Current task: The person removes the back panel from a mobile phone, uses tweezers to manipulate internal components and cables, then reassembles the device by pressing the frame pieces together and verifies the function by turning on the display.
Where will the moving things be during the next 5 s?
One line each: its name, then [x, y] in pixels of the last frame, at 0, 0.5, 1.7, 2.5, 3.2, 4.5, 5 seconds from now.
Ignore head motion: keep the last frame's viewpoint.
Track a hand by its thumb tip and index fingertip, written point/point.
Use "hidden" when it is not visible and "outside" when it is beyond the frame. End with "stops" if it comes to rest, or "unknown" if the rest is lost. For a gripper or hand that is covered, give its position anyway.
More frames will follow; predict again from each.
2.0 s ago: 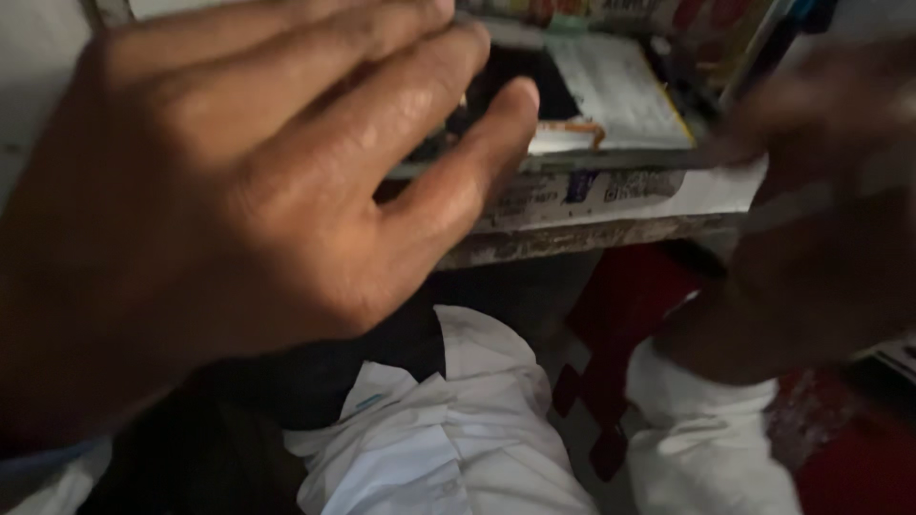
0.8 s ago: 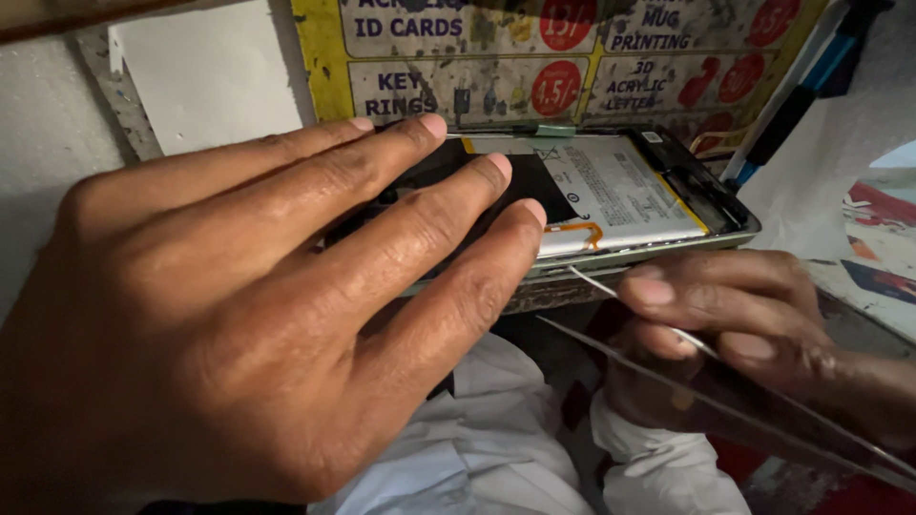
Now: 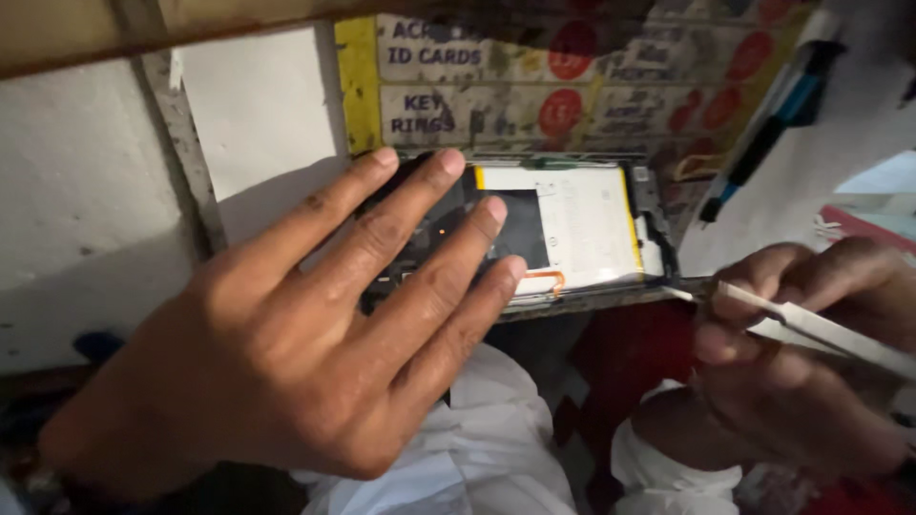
opened green smartphone: [522, 229] [528, 225] [519, 242] [520, 240] [539, 267] [507, 280] [508, 279]
metal tweezers: [816, 332] [759, 276] [768, 352] [707, 248] [687, 224] [685, 450] [683, 452]
left hand: [479, 314]/[491, 262] [493, 290]/[498, 254] [480, 304]/[493, 268] [473, 299]/[486, 270] [477, 311]/[507, 282] [462, 349]/[488, 304] [463, 342]/[488, 298]
right hand: [783, 337]/[802, 297] [765, 275]/[740, 271] [815, 343]/[754, 293] [750, 193]/[674, 202] [698, 213]/[617, 220] [665, 392]/[641, 355] [624, 396]/[692, 387]

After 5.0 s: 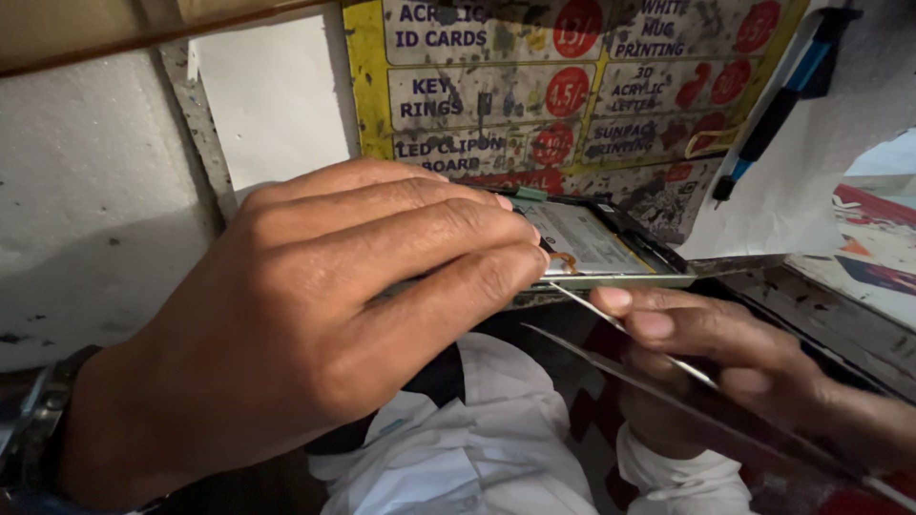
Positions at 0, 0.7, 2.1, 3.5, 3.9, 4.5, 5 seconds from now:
opened green smartphone: [544, 240] [548, 248] [550, 264] [558, 275] [552, 280] stops
metal tweezers: [716, 401] [761, 232] [719, 178] [798, 161] stops
left hand: [504, 302]/[526, 260] [509, 318]/[532, 278] [524, 300]/[534, 273] [531, 312]/[539, 278] [538, 311]/[541, 288] [527, 301]/[533, 286] [532, 303]/[533, 295]
right hand: [651, 362]/[720, 344] [708, 219]/[783, 153] [658, 197]/[680, 129] [592, 345]/[577, 291] [592, 342]/[574, 284] [551, 326]/[579, 284] [575, 348]/[572, 302]

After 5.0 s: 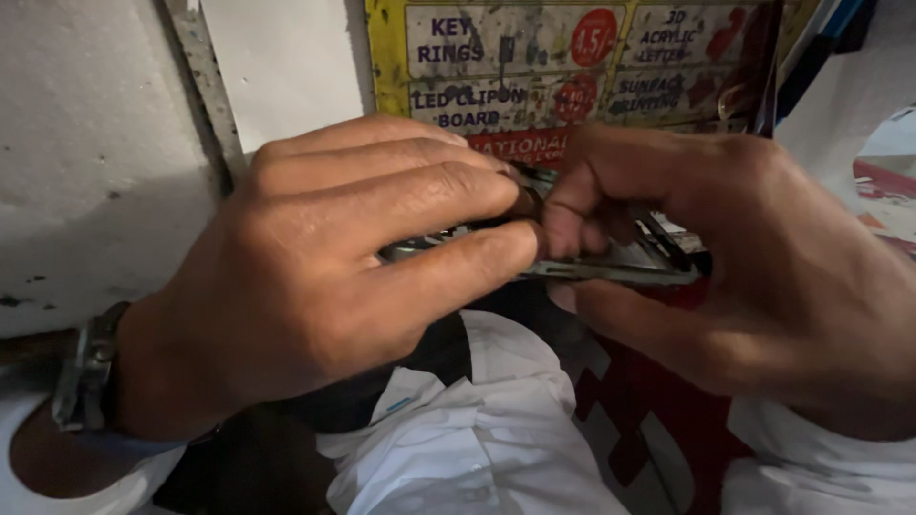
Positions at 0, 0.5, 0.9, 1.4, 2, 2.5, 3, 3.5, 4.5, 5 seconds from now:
opened green smartphone: [538, 229] [542, 228] [545, 230] [545, 222] [548, 220] [557, 226] [554, 238] [547, 236] [566, 214] [583, 207]
left hand: [523, 245]/[523, 236] [515, 247]/[521, 230] [515, 240]/[523, 236] [521, 254]/[515, 228] [525, 263]/[519, 233] [512, 240]/[526, 231] [518, 242]/[521, 234] [513, 231]/[504, 226] [538, 242]/[549, 217] [547, 241]/[557, 222]
right hand: [572, 304]/[568, 258] [567, 293]/[582, 247] [570, 304]/[575, 255] [589, 292]/[566, 238] [596, 289]/[571, 228] [590, 304]/[588, 241] [594, 300]/[580, 256] [595, 300]/[591, 248] [596, 268]/[629, 230] [741, 176]/[770, 158]

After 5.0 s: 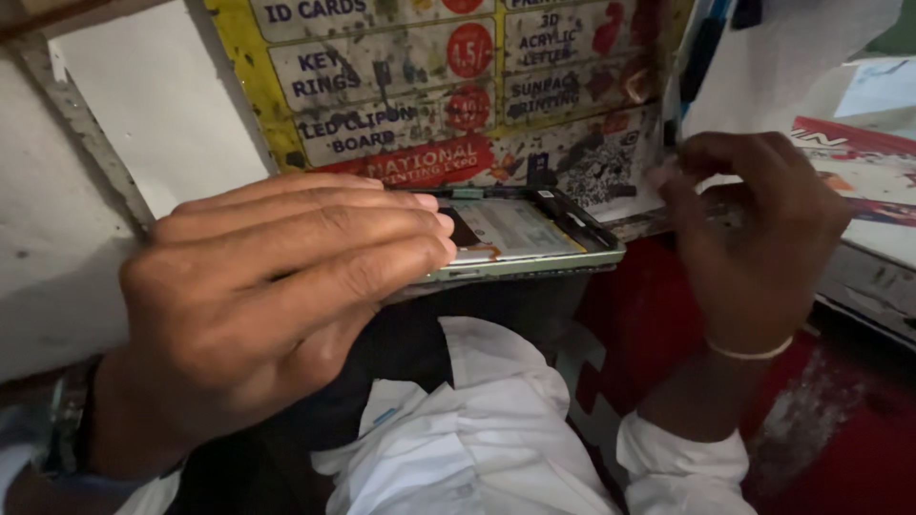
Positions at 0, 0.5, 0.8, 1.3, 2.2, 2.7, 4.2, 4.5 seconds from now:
opened green smartphone: [465, 232] [445, 234] [435, 222] [433, 215] [444, 219] [441, 217] [431, 217] [454, 225]
metal tweezers: [676, 93] [756, 367] [596, 378] [547, 346] [591, 243] [588, 146] [648, 287] [630, 335]
left hand: [436, 267]/[440, 249] [420, 279]/[426, 253] [404, 266]/[421, 238] [411, 270]/[426, 233] [414, 271]/[425, 241] [416, 276]/[430, 242] [421, 274]/[433, 245] [422, 272]/[432, 237]
right hand: [668, 170]/[691, 151] [735, 333]/[774, 313] [547, 334]/[584, 318] [519, 323]/[546, 284] [536, 236]/[572, 212] [505, 201]/[534, 165] [562, 265]/[572, 242] [544, 298]/[604, 269]

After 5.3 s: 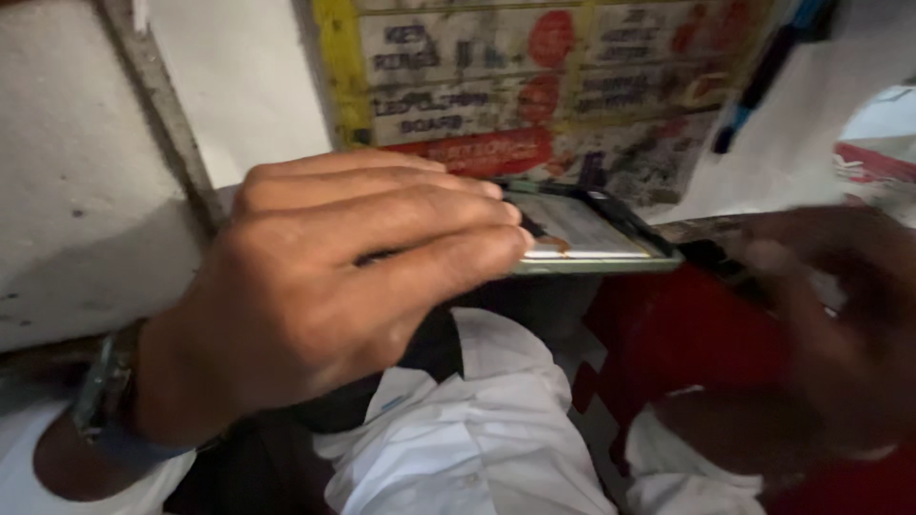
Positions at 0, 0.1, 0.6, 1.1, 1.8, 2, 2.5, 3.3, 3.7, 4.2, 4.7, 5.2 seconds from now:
opened green smartphone: [527, 229] [532, 238] [545, 235] [532, 219] [511, 212] [509, 212] [488, 218] [443, 218] [490, 224] [503, 222] [600, 253] [403, 239]
metal tweezers: [803, 148] [810, 131] [830, 72] stops
left hand: [495, 260]/[514, 244] [492, 263]/[510, 250] [475, 252]/[521, 243] [389, 212]/[463, 194] [437, 217]/[475, 209] [441, 220]/[482, 208] [441, 235]/[488, 212] [318, 204]/[360, 194] [469, 255]/[462, 227] [477, 231]/[477, 211] [447, 195]/[448, 163] [313, 283]/[296, 198]
right hand: [728, 237]/[755, 209] [766, 210]/[788, 189] [640, 253]/[669, 227] [626, 208]/[626, 175] [645, 216]/[647, 197] [628, 224]/[640, 204] [529, 233]/[548, 201] [523, 234]/[535, 194] [519, 243]/[537, 194] [524, 247]/[550, 180] [661, 293]/[749, 216] [542, 253]/[628, 94]

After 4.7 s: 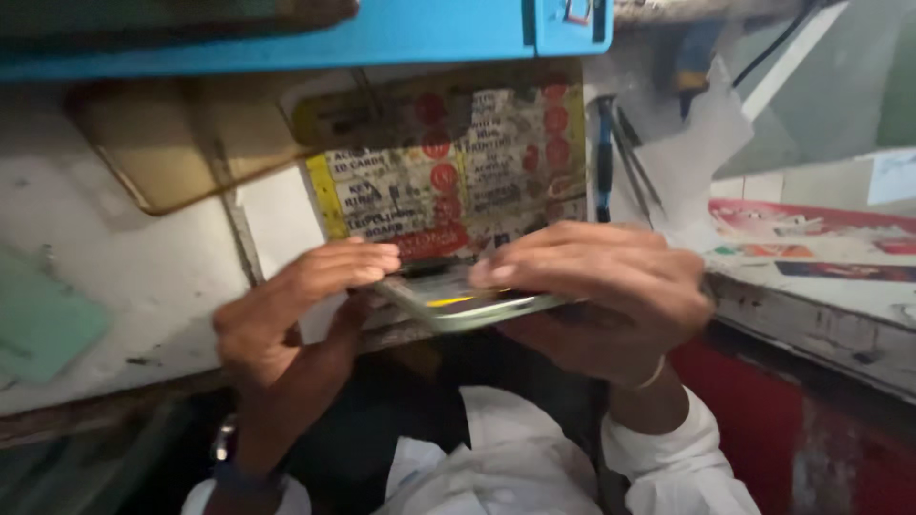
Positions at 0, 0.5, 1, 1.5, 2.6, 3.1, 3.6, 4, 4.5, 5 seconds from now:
opened green smartphone: [458, 293] [348, 296] [412, 278] [462, 268] [407, 268] [381, 273] [409, 243] [377, 271] [437, 228] [401, 217]
left hand: [384, 282]/[376, 264] [309, 319]/[301, 284] [342, 294]/[323, 270] [383, 272]/[378, 260] [344, 277]/[328, 249] [330, 277]/[339, 257] [348, 237]/[351, 205] [338, 257]/[330, 229] [425, 223]/[416, 183] [403, 201]/[387, 193]
right hand: [483, 304]/[502, 259] [438, 303]/[452, 218] [512, 278]/[512, 253] [536, 274]/[551, 253] [451, 270]/[452, 252] [414, 279]/[409, 254] [441, 227]/[456, 200] [424, 252]/[425, 219] [460, 252]/[461, 229] [444, 243]/[447, 214]

